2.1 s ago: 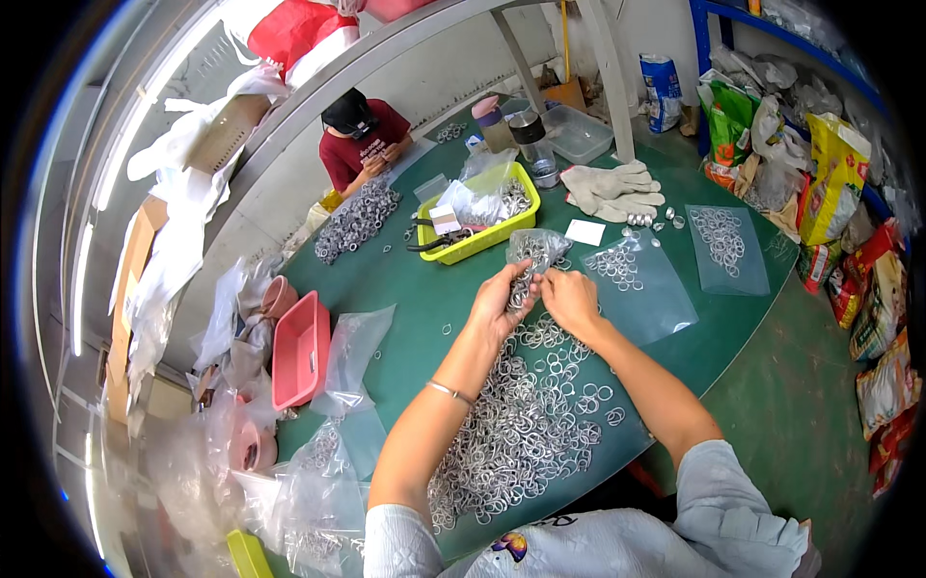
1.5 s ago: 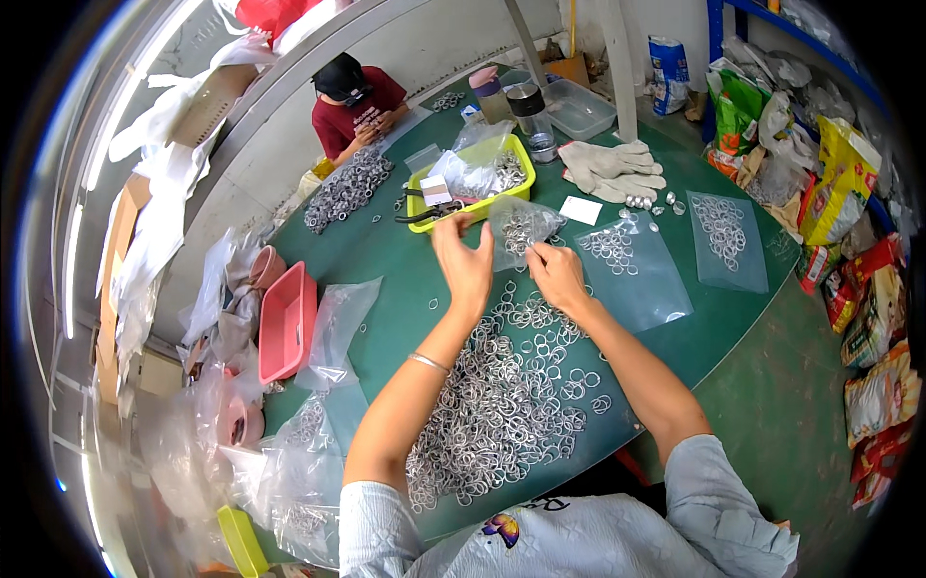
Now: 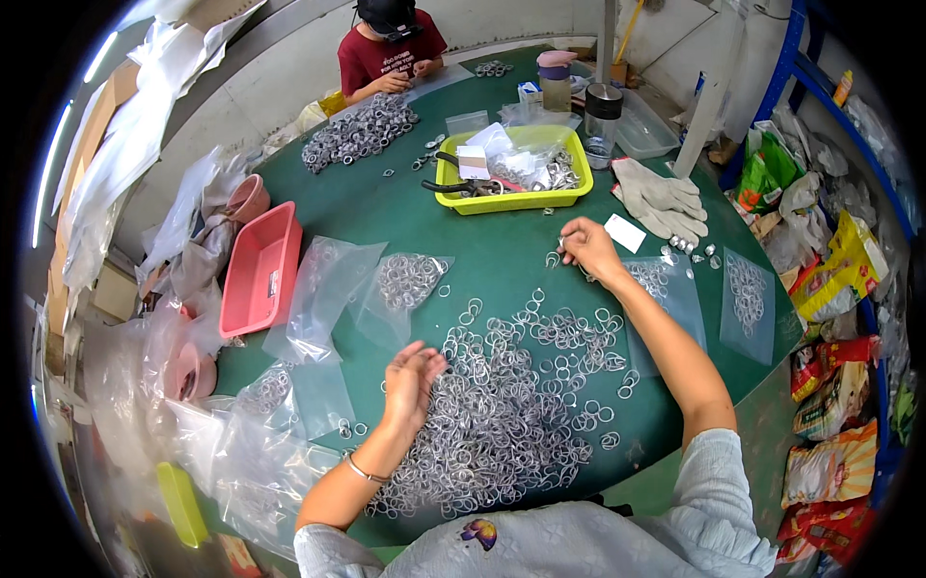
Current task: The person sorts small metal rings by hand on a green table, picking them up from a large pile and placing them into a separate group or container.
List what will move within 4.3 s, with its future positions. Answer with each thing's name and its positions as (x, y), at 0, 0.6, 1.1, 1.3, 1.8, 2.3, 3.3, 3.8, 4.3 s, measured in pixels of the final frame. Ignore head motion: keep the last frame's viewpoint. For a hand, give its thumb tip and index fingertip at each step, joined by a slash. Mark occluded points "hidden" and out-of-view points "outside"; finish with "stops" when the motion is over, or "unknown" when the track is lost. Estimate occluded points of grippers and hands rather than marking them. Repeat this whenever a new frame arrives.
handful of metal rings: hidden hidden hidden hidden (535, 475) (524, 493) hidden hidden hidden
small cluster of metal rings: (554, 259) (534, 256) (550, 258) stops
left hand: (420, 349)/(418, 337) (477, 338)/(483, 319) (510, 418)/(523, 396) (523, 439)/(546, 431) (534, 471)/(547, 444) (533, 478)/(549, 454) (473, 464)/(460, 446) (414, 403)/(400, 392) (408, 409)/(401, 397)
right hand: (562, 245)/(557, 239) (544, 261)/(537, 258) (545, 383)/(539, 374) (543, 444)/(535, 434) (565, 374)/(564, 368) (502, 429)/(479, 396) (519, 393)/(507, 375) (543, 364)/(543, 348) (483, 430)/(482, 408)

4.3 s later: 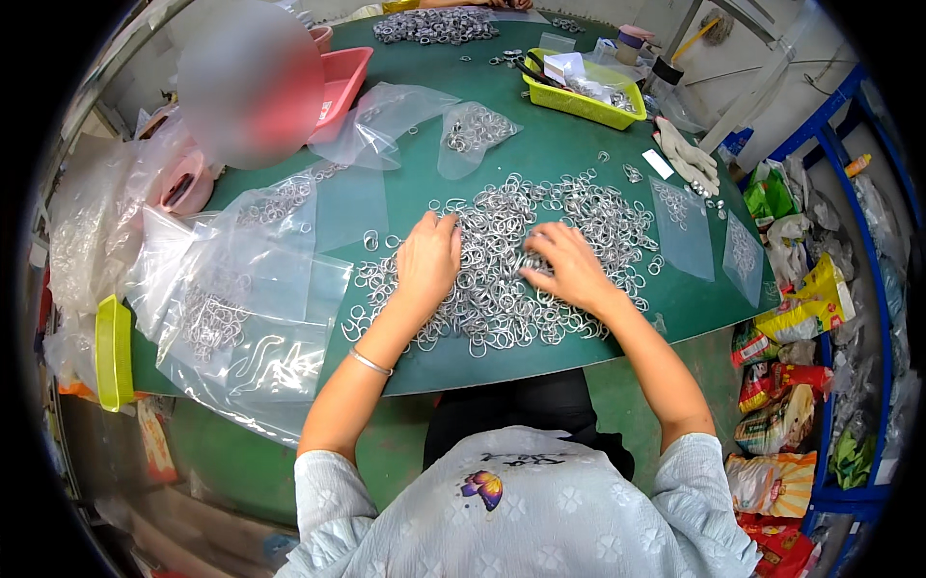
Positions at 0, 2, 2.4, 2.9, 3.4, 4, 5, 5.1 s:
left hand: (458, 230)/(454, 218) (467, 251)/(477, 238) (470, 253)/(479, 233) (459, 253)/(461, 235) (500, 274)/(514, 281) (499, 279)/(522, 278) (507, 302)/(520, 298) (509, 302)/(523, 300)
right hand: (525, 274)/(530, 250) (561, 276)/(565, 267) (607, 243)/(610, 245) (592, 236)/(600, 224) (542, 275)/(541, 269) (560, 243)/(562, 247) (565, 246)/(565, 235) (571, 247)/(569, 235)

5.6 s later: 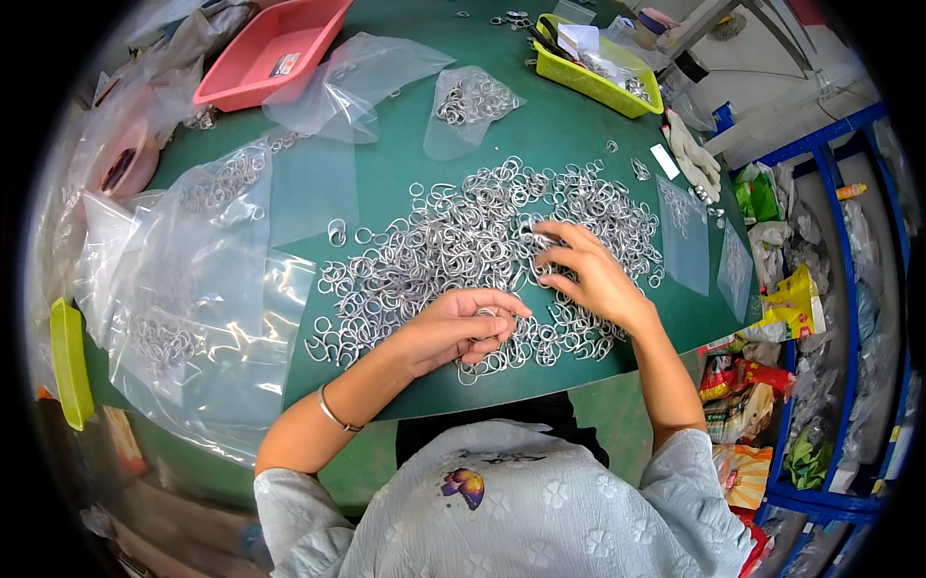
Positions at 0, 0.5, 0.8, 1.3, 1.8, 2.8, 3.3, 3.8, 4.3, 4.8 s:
handful of metal rings: (486, 318) hidden hidden hidden hidden (482, 324) (485, 320) (445, 302) (427, 286) (405, 271)
left hand: (508, 322)/(527, 317) (508, 321)/(521, 334) (508, 320)/(526, 323) (511, 321)/(529, 319) (511, 322)/(530, 320) (499, 287)/(519, 292) (496, 308)/(520, 294) (458, 262)/(479, 284) (432, 234)/(460, 251) (398, 220)/(424, 226)
right hand: (545, 284)/(541, 263) (501, 229)/(501, 190) (543, 276)/(534, 251) (556, 230)/(550, 216) (513, 230)/(511, 214) (521, 285)/(518, 272) (533, 272)/(524, 262) (549, 253)/(547, 248) (517, 280)/(517, 258) (477, 316)/(458, 277)

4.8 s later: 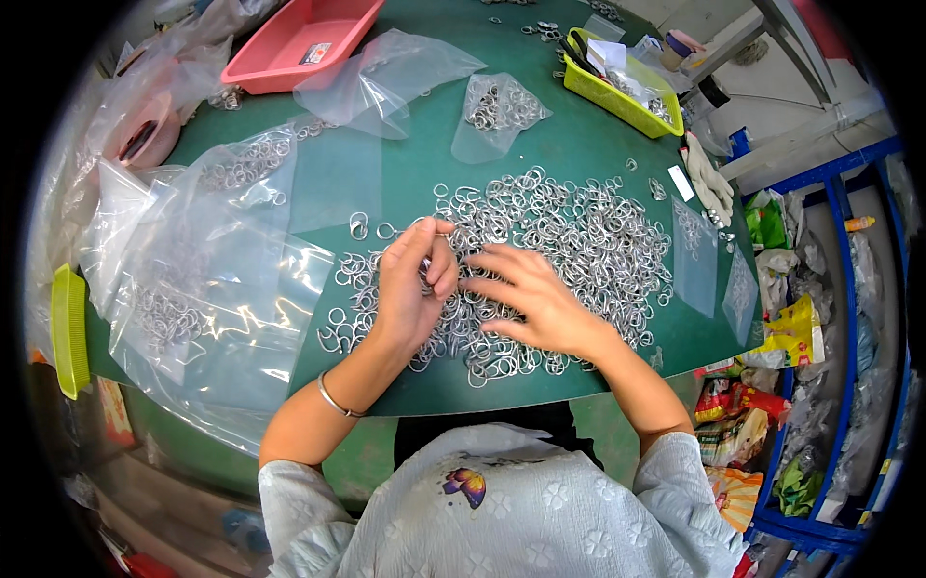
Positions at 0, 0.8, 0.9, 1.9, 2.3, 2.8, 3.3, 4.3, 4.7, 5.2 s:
handful of metal rings: (428, 270) (427, 272) (428, 272) (468, 298) (467, 298) (479, 309) (489, 314) (455, 294) (451, 288) (399, 240)
left hand: (426, 219)/(451, 228) (426, 218)/(449, 227) (427, 219)/(449, 228) (485, 248)/(487, 289) (486, 252)/(497, 284) (505, 276)/(522, 281) (508, 274)/(523, 273) (478, 248)/(499, 262) (469, 244)/(487, 260) (400, 186)/(425, 193)
right hand: (493, 320)/(478, 280) (591, 258)/(592, 246) (600, 249)/(596, 236) (534, 273)/(538, 261) (539, 274)/(541, 259) (541, 278)/(537, 260) (524, 285)/(517, 272) (561, 308)/(562, 285) (537, 337)/(538, 307) (493, 350)/(483, 307)

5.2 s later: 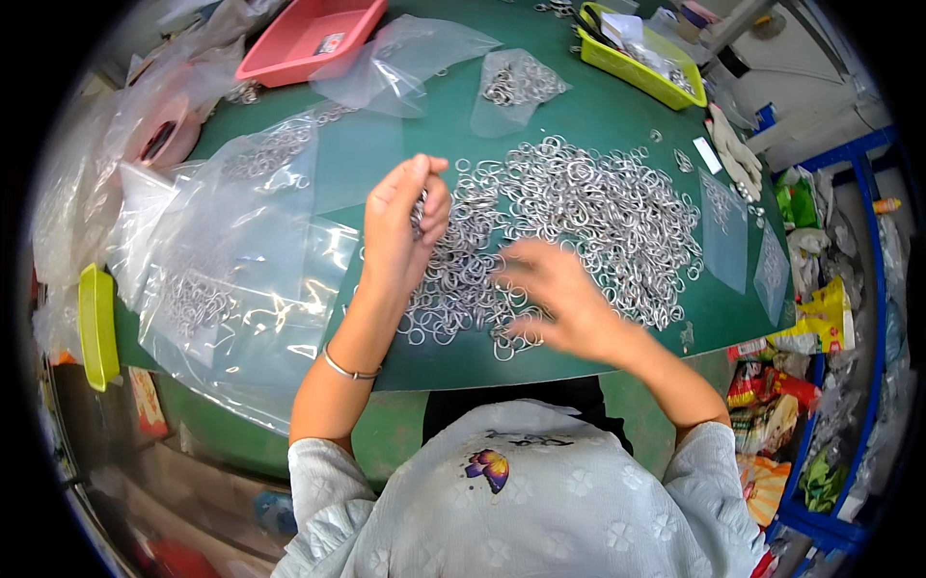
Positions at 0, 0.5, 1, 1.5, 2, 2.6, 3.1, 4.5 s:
handful of metal rings: (420, 212) (369, 189) (387, 188) (399, 190) (401, 187) (436, 221) (458, 229) (398, 206)
left hand: (417, 159)/(444, 166) (356, 151)/(373, 144) (378, 157)/(394, 150) (393, 160)/(409, 155) (393, 157)/(410, 155) (448, 177)/(479, 192) (493, 236)/(494, 215) (402, 166)/(423, 154)
right hand: (519, 322)/(508, 278) (554, 249)/(543, 235) (488, 241)/(492, 228) (525, 232)/(521, 224) (502, 267)/(505, 252) (511, 204)/(516, 200) (528, 198)/(517, 214) (453, 266)/(436, 227)

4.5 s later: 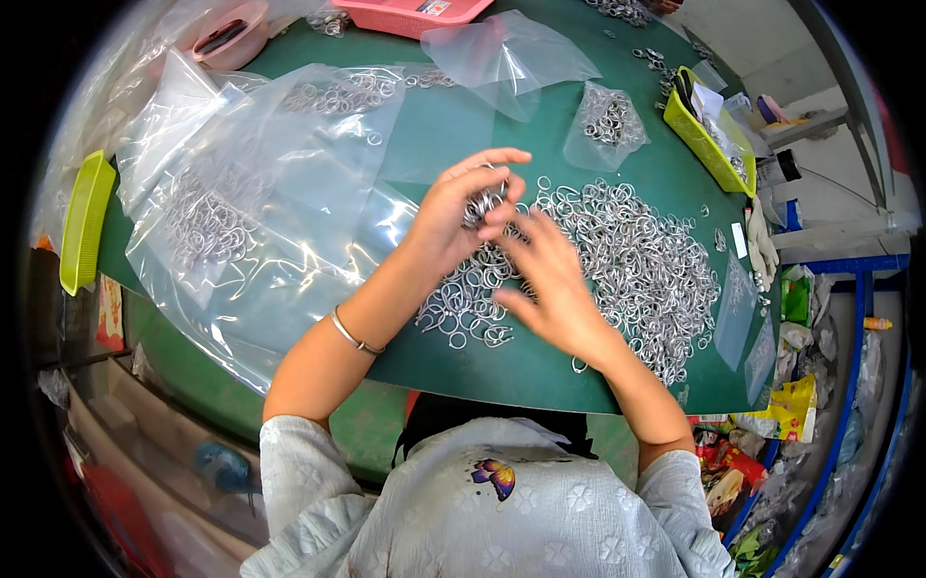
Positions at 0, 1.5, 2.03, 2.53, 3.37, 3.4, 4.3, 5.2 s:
handful of metal rings: (483, 204) (510, 248) (524, 245) (508, 242) (461, 174) (455, 172) (539, 300) (537, 307)
left hand: (504, 166)/(525, 161) (547, 221)/(545, 236) (556, 257)/(563, 246) (530, 194)/(539, 226) (462, 126)/(478, 140) (466, 129)/(482, 142) (566, 334)/(561, 337) (582, 282)/(587, 298)
right hand: (512, 280)/(511, 237) (566, 244)/(564, 227) (574, 243)/(583, 227) (556, 235)/(561, 218) (519, 264)/(522, 245) (521, 260)/(522, 241) (481, 201)/(465, 175) (521, 198)/(509, 167)

